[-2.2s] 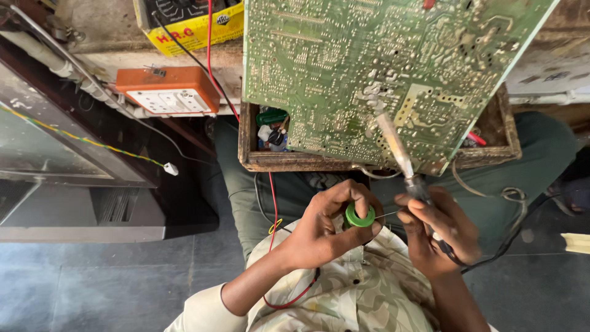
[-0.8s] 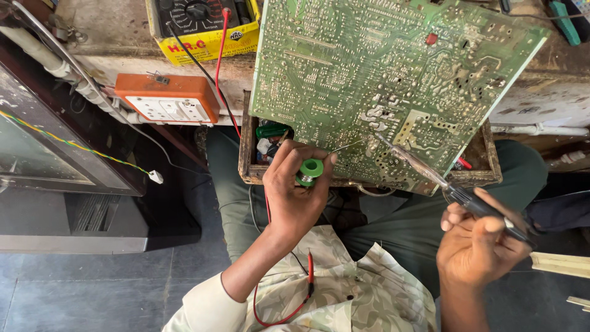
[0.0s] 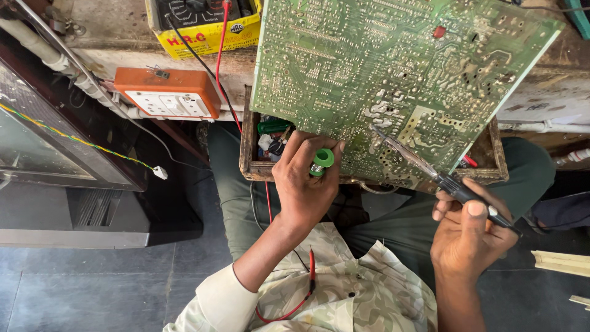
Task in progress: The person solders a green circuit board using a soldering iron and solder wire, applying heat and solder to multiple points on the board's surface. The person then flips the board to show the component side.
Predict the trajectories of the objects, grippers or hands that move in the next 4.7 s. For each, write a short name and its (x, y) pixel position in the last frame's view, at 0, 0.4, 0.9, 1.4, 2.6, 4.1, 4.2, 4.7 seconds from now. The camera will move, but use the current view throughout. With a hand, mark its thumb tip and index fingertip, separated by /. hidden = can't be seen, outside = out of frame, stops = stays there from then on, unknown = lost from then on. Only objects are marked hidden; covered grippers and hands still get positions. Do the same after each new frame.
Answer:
black-handled soldering iron: (442, 180) (440, 180) (439, 181) (437, 179) (435, 178) (434, 176) (434, 176) (449, 192)
green spool of solder wire: (322, 161) (323, 160) (322, 159) (323, 158) (324, 159) (320, 157) (321, 156) (316, 184)
left hand: (339, 145)/(331, 142) (341, 144)/(332, 142) (340, 143)/(331, 140) (340, 142)/(331, 139) (343, 143)/(332, 139) (341, 142)/(332, 140) (341, 141)/(331, 139) (336, 169)/(327, 168)
right hand: (475, 206)/(464, 188) (467, 205)/(462, 188) (459, 205)/(457, 188) (461, 202)/(458, 185) (456, 203)/(457, 180) (458, 201)/(455, 181) (458, 201)/(455, 181) (477, 214)/(470, 196)

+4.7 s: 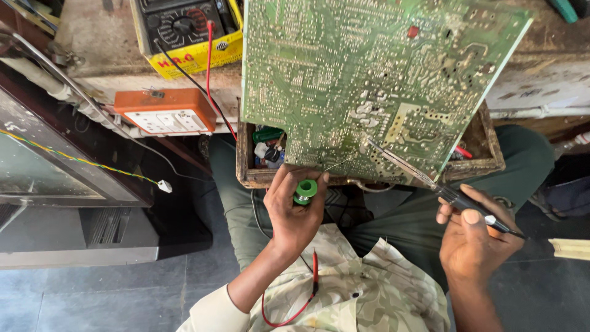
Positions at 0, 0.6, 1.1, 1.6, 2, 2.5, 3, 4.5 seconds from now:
black-handled soldering iron: (440, 190) (421, 201) stops
right hand: (468, 211)/(462, 193) (446, 223)/(443, 204) (443, 220)/(441, 202) (441, 224)/(441, 206) (441, 225)/(440, 206) (442, 223)/(441, 206) (446, 225)/(443, 207) (445, 220)/(441, 203)

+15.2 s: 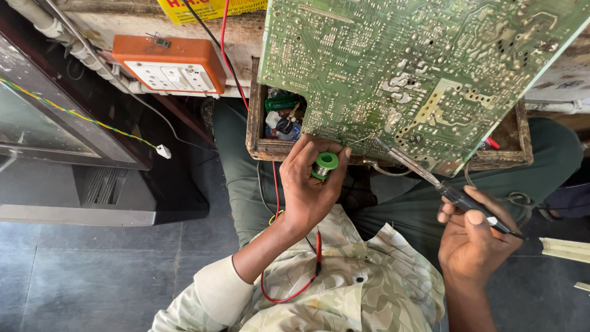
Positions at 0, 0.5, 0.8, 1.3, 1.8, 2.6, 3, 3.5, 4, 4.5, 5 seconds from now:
black-handled soldering iron: (443, 188) (447, 184) (452, 182) (463, 177) (479, 173) (479, 175) (478, 176) (478, 174) (478, 172) (487, 167) (481, 165)
green spool of solder wire: (324, 164) (321, 162) (318, 161) (299, 153) (291, 139) (295, 139) (297, 139) (302, 140) stops
left hand: (348, 151)/(338, 150) (343, 148)/(334, 149) (342, 147)/(332, 148) (327, 136)/(314, 139) (320, 118)/(303, 129) (323, 121)/(309, 128) (326, 120)/(311, 128) (331, 121)/(313, 130) stops
right hand: (473, 210)/(467, 193) (475, 211)/(470, 195) (479, 209)/(474, 192) (489, 212)/(483, 198) (502, 208)/(495, 194) (505, 207)/(496, 194) (504, 205)/(498, 193) (505, 204)/(500, 190) (506, 200)/(501, 184) (516, 196)/(511, 181) (512, 191)/(505, 174)

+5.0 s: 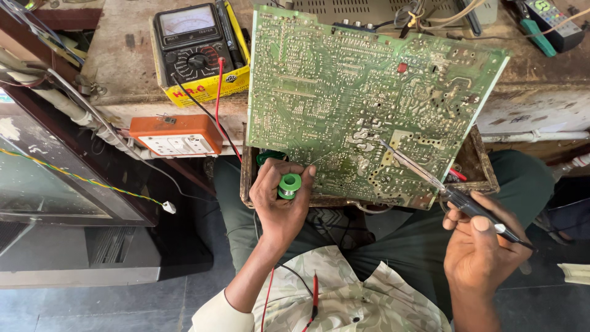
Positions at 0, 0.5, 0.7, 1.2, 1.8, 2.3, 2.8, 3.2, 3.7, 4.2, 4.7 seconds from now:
black-handled soldering iron: (450, 195) (445, 194) (446, 193) (443, 192) (446, 193) (456, 185) (455, 182) stops
green spool of solder wire: (289, 185) (289, 185) (290, 184) (289, 184) (292, 185) (330, 175) (345, 167) stops
left hand: (313, 169)/(299, 175) (312, 168)/(299, 174) (312, 168)/(299, 176) (311, 168)/(300, 174) (315, 167)/(304, 172) (352, 158)/(340, 161) (364, 150)/(354, 152) stops
right hand: (479, 217)/(473, 201) (470, 219)/(471, 200) (470, 219)/(471, 201) (466, 219)/(468, 201) (469, 217)/(475, 200) (477, 211)/(482, 195) (477, 208)/(483, 193) (473, 207)/(479, 192) stops

